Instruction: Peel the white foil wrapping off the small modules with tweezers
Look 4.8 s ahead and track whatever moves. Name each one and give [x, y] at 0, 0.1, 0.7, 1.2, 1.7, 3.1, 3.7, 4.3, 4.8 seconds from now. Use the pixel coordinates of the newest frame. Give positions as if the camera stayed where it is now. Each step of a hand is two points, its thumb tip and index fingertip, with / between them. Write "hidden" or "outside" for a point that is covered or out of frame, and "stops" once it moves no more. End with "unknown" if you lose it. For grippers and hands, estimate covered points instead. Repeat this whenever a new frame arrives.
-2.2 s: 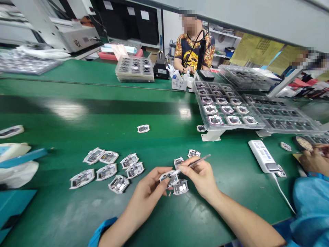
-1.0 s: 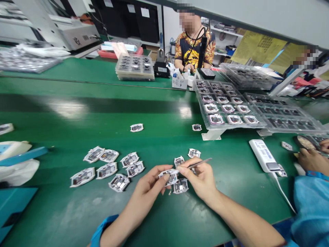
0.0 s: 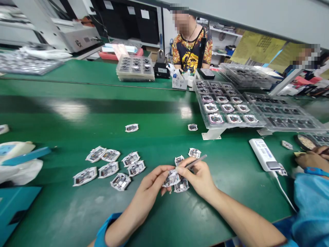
metal tweezers: [192, 163] [192, 163] [194, 162] [194, 163] [197, 163] [200, 185] [201, 192] [194, 175] [192, 166]
small white module: [171, 178] [171, 177] [172, 177] [171, 177] [169, 175] [167, 183] stops
left hand: [170, 169]/[174, 169] [169, 169]/[173, 168] [173, 176]/[176, 171] [173, 178]/[177, 170] [168, 169]/[172, 168] [170, 171]/[172, 176] stops
right hand: [176, 169]/[178, 171] [177, 168]/[180, 170] [178, 166]/[180, 167] [178, 168]/[180, 168] [180, 166]/[182, 164] [178, 183]/[175, 188] [176, 189]/[172, 190] [176, 177]/[176, 179] [177, 172]/[179, 170]

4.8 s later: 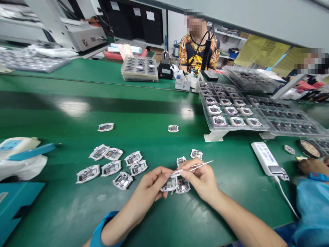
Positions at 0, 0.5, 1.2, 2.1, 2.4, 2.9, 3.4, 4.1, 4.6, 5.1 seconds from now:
metal tweezers: [195, 167] [196, 169] [197, 169] [199, 173] [200, 167] [204, 169] [204, 159] [191, 159] [187, 156] [190, 162]
small white module: [169, 183] [170, 181] [171, 180] [162, 192] [153, 187] [148, 145] [139, 138] [116, 121] stops
small white module: [173, 128] [173, 128] [173, 128] [173, 128] [173, 128] [173, 128] [173, 128] [157, 174] [155, 174] [160, 173]
left hand: [175, 172]/[174, 178] [174, 172]/[175, 177] [174, 174]/[176, 174] [176, 191]/[177, 177] [173, 184]/[168, 173] [152, 146]/[151, 139] [152, 126]/[150, 120] [163, 169]/[168, 162] [165, 173]/[169, 165] [168, 174]/[172, 168]
right hand: [181, 173]/[183, 171] [181, 174]/[182, 174] [182, 172]/[184, 172] [181, 176]/[180, 179] [186, 169]/[186, 168] [190, 170]/[188, 169] [192, 159]/[190, 158] [178, 161]/[179, 158] [174, 158]/[177, 159] [176, 165]/[177, 167]

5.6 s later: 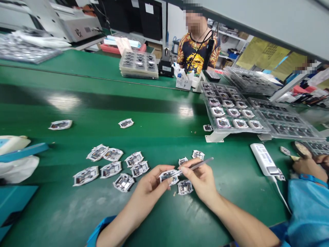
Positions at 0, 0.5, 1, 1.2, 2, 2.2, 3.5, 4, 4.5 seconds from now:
metal tweezers: [196, 165] [197, 164] [196, 164] [197, 166] [199, 169] [198, 172] [197, 164] [197, 166] [198, 167]
small white module: [169, 177] [171, 178] [171, 179] [171, 178] [172, 179] stops

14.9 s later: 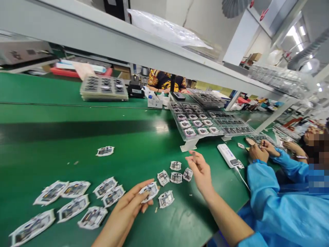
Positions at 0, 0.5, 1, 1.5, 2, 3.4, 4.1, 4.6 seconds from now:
metal tweezers: hidden [172, 174] [173, 176] [172, 172] [169, 176] [168, 181] [169, 181] [168, 184]
small white module: [149, 191] [148, 192] [150, 191] [150, 192] [150, 194] [147, 199] stops
left hand: [152, 188]/[154, 180] [148, 185]/[153, 182] [150, 185]/[154, 183] [149, 184]/[154, 183] [151, 182]/[155, 186] [153, 189]/[155, 193] [152, 189]/[154, 192] [149, 192]/[153, 190]
right hand: [188, 160]/[185, 158] [159, 179]/[163, 177] [158, 180]/[160, 179] [159, 179]/[162, 175] [154, 185]/[157, 183] [153, 191]/[155, 190] stops

